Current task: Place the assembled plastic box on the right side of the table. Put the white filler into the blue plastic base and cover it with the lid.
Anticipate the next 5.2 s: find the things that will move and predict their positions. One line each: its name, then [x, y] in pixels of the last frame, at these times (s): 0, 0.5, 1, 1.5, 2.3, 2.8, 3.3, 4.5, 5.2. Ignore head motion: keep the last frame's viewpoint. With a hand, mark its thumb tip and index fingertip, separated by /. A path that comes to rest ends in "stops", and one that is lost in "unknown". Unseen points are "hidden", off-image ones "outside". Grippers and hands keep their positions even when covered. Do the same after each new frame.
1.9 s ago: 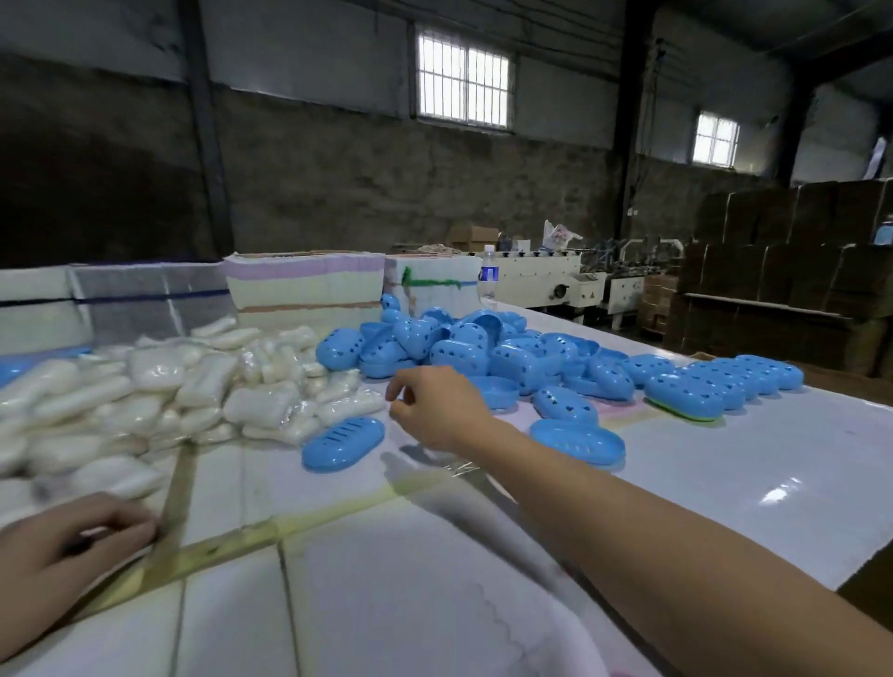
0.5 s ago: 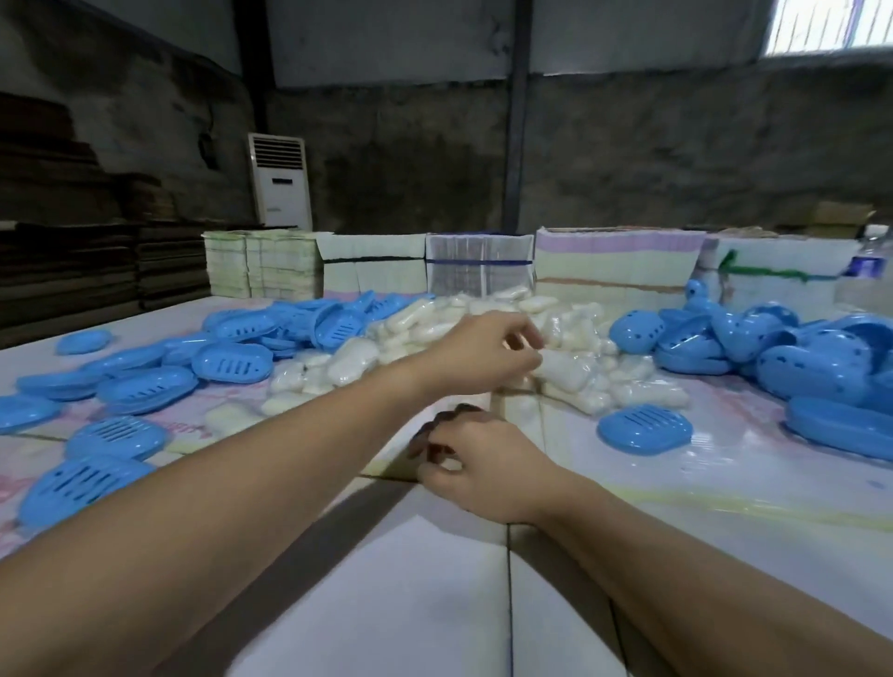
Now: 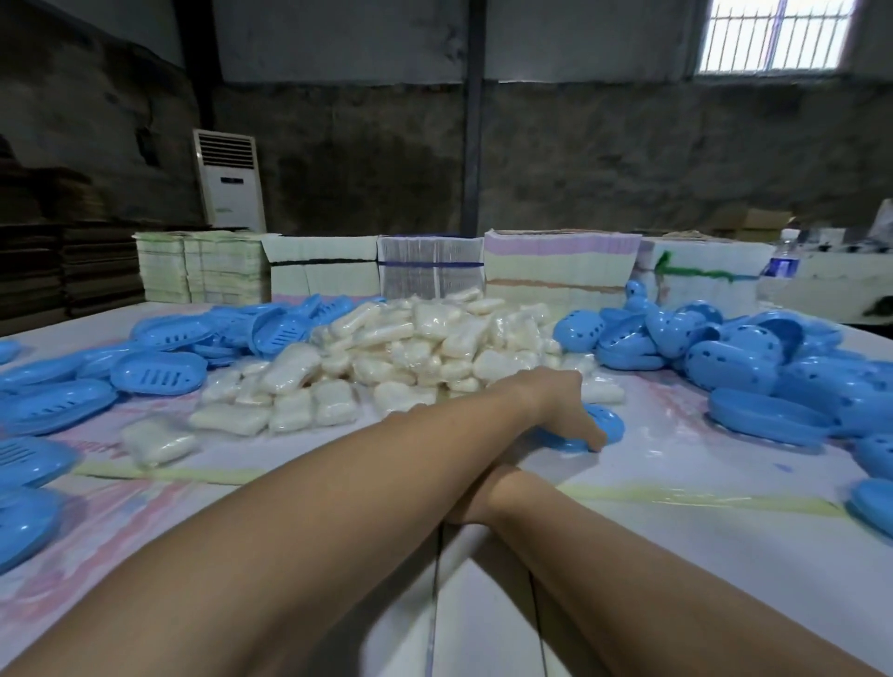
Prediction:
blue slotted plastic base: [583, 427] [467, 311] [433, 441] [429, 456] [437, 455] [438, 457] [435, 464] stops
white wrapped filler bar: [500, 366] [500, 366] [500, 366] [500, 366] [523, 380] [459, 424] [436, 445] stops
left hand: [602, 443]/[573, 399] [490, 353]/[471, 259] [442, 477]/[430, 404] [425, 488]/[424, 401] [435, 484]/[427, 407] [437, 483]/[424, 404] [433, 481]/[420, 407] [433, 483]/[420, 416] [435, 486]/[426, 421]

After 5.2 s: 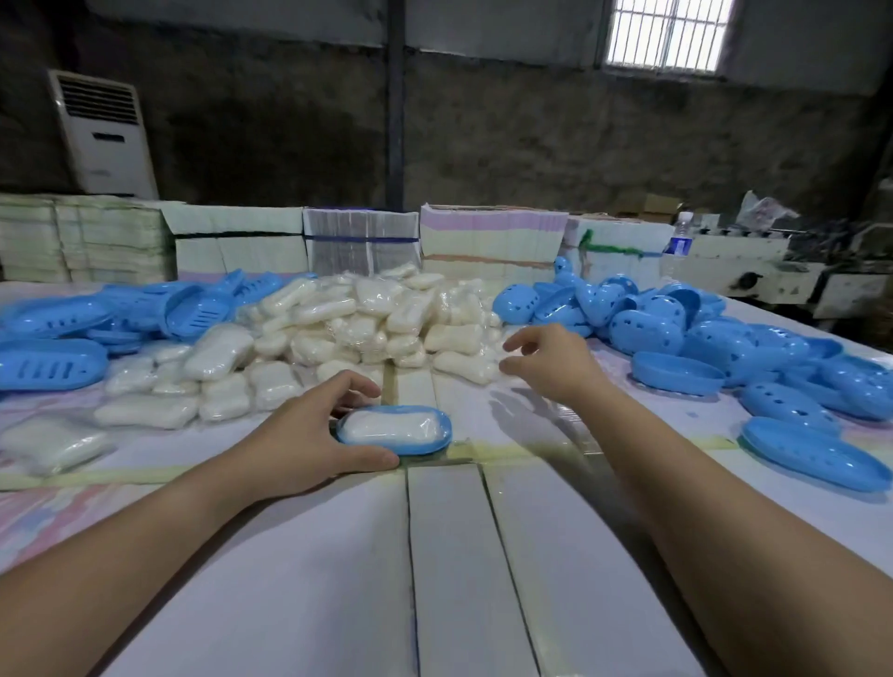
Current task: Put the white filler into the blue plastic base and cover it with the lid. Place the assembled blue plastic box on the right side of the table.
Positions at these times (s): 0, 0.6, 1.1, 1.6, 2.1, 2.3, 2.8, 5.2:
blue slotted plastic base: [396, 440] [396, 439] [396, 440] [398, 441] [397, 442] [398, 442] [378, 402] hidden
blue perforated plastic lid: [677, 373] [688, 369] [539, 328] [435, 384] [393, 401] [385, 406] [375, 392] hidden
left hand: [395, 460]/[381, 397] [396, 464]/[384, 400] [396, 465]/[383, 401] [403, 466]/[381, 385] [391, 460]/[380, 375] [393, 457]/[379, 378] [380, 417]/[362, 356] unknown
right hand: [503, 362]/[502, 345] [603, 377]/[606, 366] [540, 345]/[502, 325] [470, 359]/[445, 338] [416, 425]/[399, 379] [408, 423]/[394, 379] [397, 417]/[385, 360] unknown

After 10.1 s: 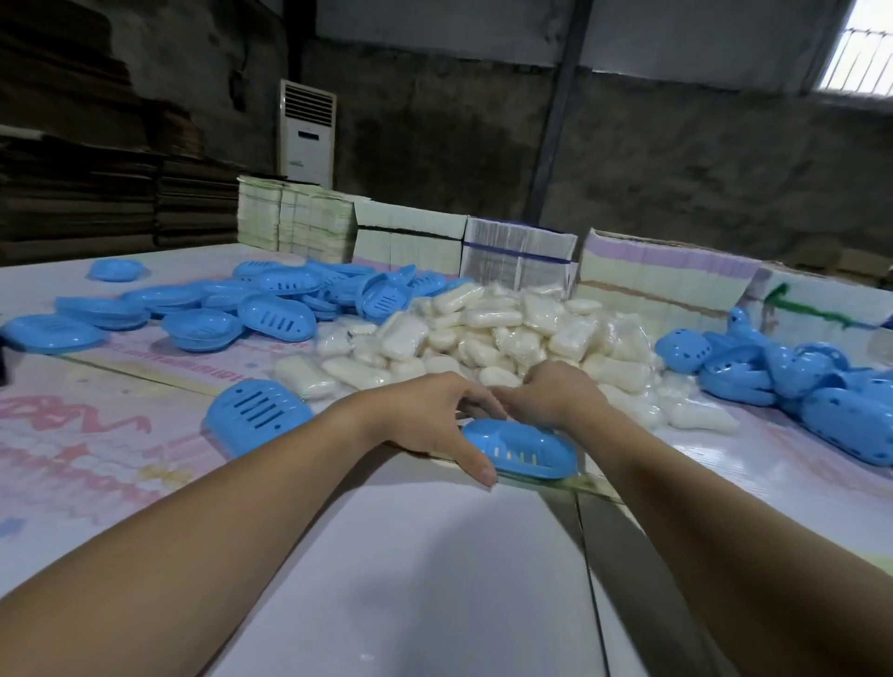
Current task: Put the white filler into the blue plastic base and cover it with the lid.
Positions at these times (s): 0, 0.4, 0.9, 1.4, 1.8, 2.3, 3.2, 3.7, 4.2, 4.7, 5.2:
blue slotted plastic base: [519, 449] [516, 446] [526, 444] [532, 455] [530, 454] [568, 473] [602, 473] [592, 472] [583, 474] stops
white wrapped filler bar: [501, 378] [528, 389] [545, 419] [519, 435] [512, 432] [550, 452] stops
blue perforated plastic lid: [851, 423] [851, 423] [851, 423] [851, 423] [851, 423] [851, 423] [864, 432] [663, 362] [587, 412] [566, 404] [569, 406]
left hand: [493, 480]/[506, 427] [495, 474]/[504, 421] [501, 471]/[504, 403] [496, 468]/[508, 415] [499, 471]/[509, 418] [539, 494]/[544, 432] [543, 504]/[553, 428] [549, 508]/[561, 446] [545, 497]/[553, 391] [551, 492]/[556, 396] [550, 494]/[554, 387]
right hand: [485, 387]/[529, 402] [529, 408]/[560, 415] [562, 450]/[568, 420] [562, 438]/[563, 422] [548, 436]/[550, 434] [620, 389]/[617, 377] [842, 448]/[839, 430] [690, 387]/[679, 369] [631, 389]/[624, 375] [577, 417]/[580, 359] [575, 444]/[577, 372]

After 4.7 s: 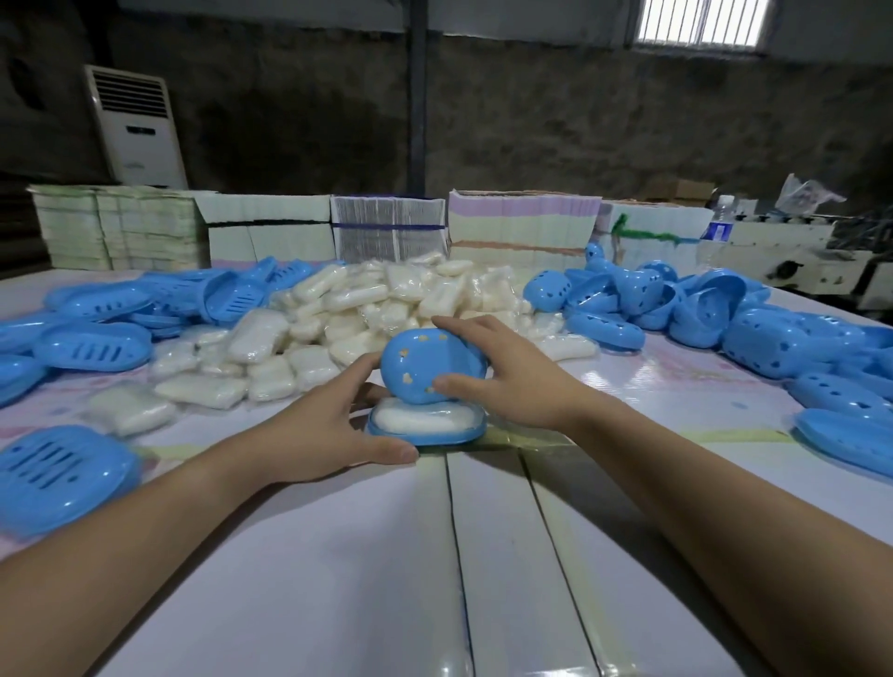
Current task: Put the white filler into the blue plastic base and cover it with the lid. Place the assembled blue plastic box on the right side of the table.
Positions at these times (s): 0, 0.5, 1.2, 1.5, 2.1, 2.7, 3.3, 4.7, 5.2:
blue slotted plastic base: [427, 431] [426, 432] [421, 432] [421, 435] [419, 409] [417, 384] [430, 383] hidden hidden
blue perforated plastic lid: [433, 366] [432, 367] [416, 406] [412, 410] [417, 408] [410, 405] [422, 402] hidden hidden
left hand: [417, 457]/[413, 360] [415, 459]/[410, 351] [414, 454]/[407, 361] [413, 450]/[412, 383] [411, 435]/[415, 372] [402, 420]/[397, 371] [417, 415]/[415, 362] unknown
right hand: [436, 376]/[433, 318] [439, 402]/[434, 331] [427, 430]/[424, 377] [429, 431]/[418, 380] [426, 438]/[415, 384] [437, 412]/[423, 369] [425, 411]/[411, 369] unknown

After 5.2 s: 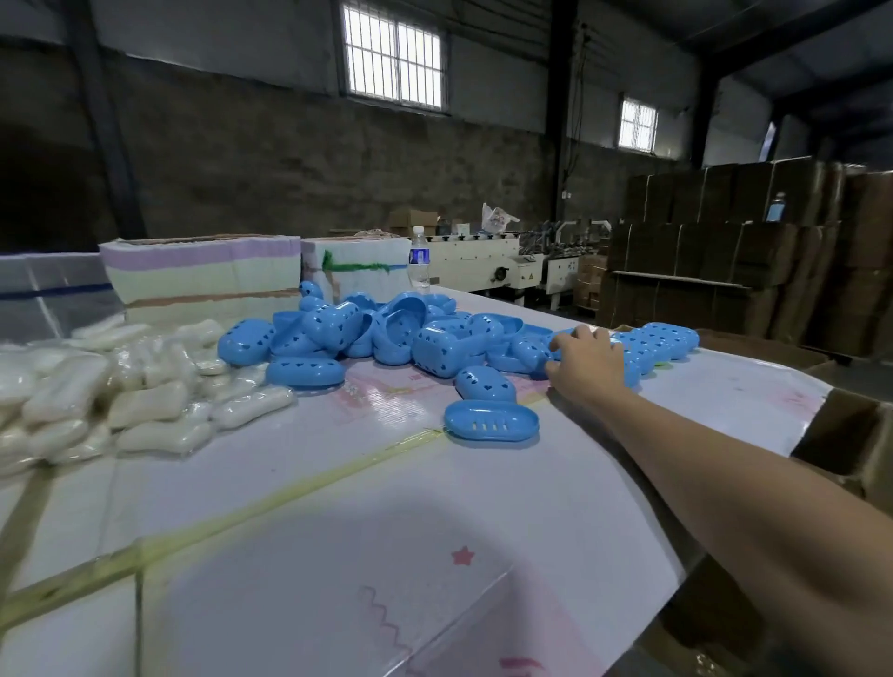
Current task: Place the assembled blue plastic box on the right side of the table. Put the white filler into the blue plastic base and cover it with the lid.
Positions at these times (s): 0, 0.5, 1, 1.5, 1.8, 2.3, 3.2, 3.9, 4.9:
white wrapped filler bar: [165, 437] [165, 437] [165, 437] [165, 437] [165, 437] [165, 437] hidden [139, 447] outside

